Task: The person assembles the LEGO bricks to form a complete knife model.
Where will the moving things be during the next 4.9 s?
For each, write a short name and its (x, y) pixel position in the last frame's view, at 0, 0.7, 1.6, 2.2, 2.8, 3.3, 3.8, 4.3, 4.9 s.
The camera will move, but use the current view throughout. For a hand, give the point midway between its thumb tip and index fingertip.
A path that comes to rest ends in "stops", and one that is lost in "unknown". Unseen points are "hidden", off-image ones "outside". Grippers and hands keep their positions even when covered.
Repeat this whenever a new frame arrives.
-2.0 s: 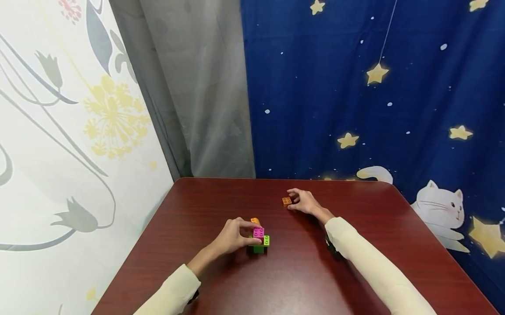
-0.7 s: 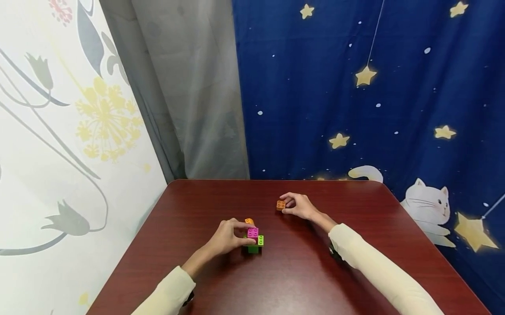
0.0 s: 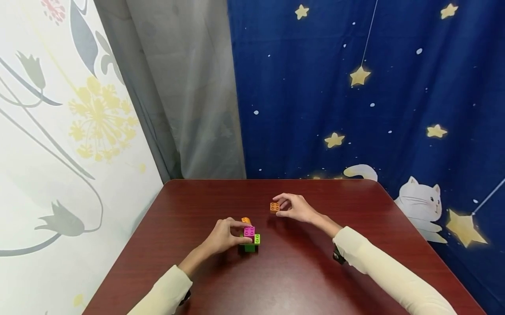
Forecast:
brown-orange square LEGO brick: (275, 207) (268, 213) (254, 226) (253, 228) (248, 231) stops
right hand: (270, 208) (263, 215) (251, 227) (248, 229) (242, 232) stops

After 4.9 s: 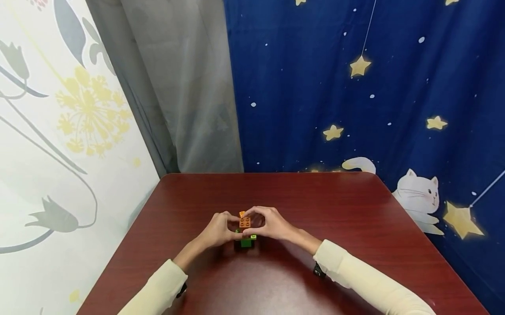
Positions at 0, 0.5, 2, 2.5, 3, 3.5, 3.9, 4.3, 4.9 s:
bright orange curved LEGO brick: (243, 215) (243, 215) (251, 212) (257, 208) (259, 205) (257, 203) (251, 205) (247, 209) (246, 211)
right hand: (239, 226) (245, 214) (246, 210) (251, 208) (253, 206) (251, 204) (246, 206) (242, 210) (240, 213)

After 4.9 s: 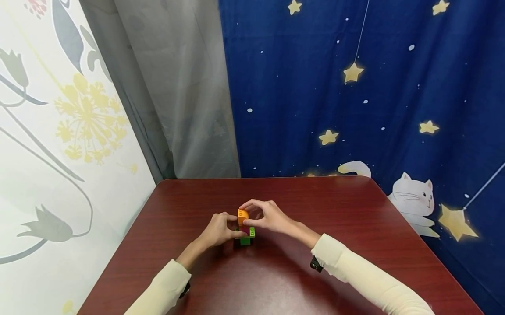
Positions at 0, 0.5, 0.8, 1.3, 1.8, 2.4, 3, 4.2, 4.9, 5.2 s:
right hand: (237, 217) (237, 219) (237, 219) (235, 219) (238, 218) (237, 218) (237, 217) (239, 219) (240, 221) (245, 226)

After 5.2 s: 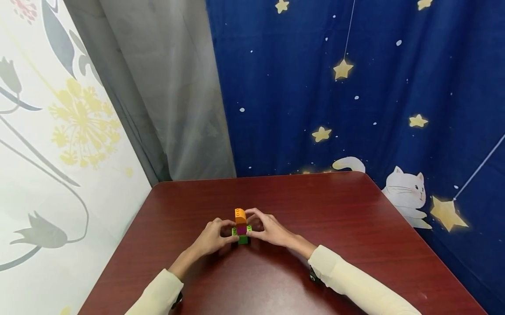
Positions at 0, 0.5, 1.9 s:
green, lime and pink LEGO assembly: (242, 234) (250, 229) (265, 216)
brown-orange square LEGO brick: (241, 221) (250, 210) (265, 200)
bright orange curved LEGO brick: (240, 214) (249, 202) (264, 194)
left hand: (233, 233) (242, 225) (257, 211)
right hand: (240, 225) (250, 214) (264, 204)

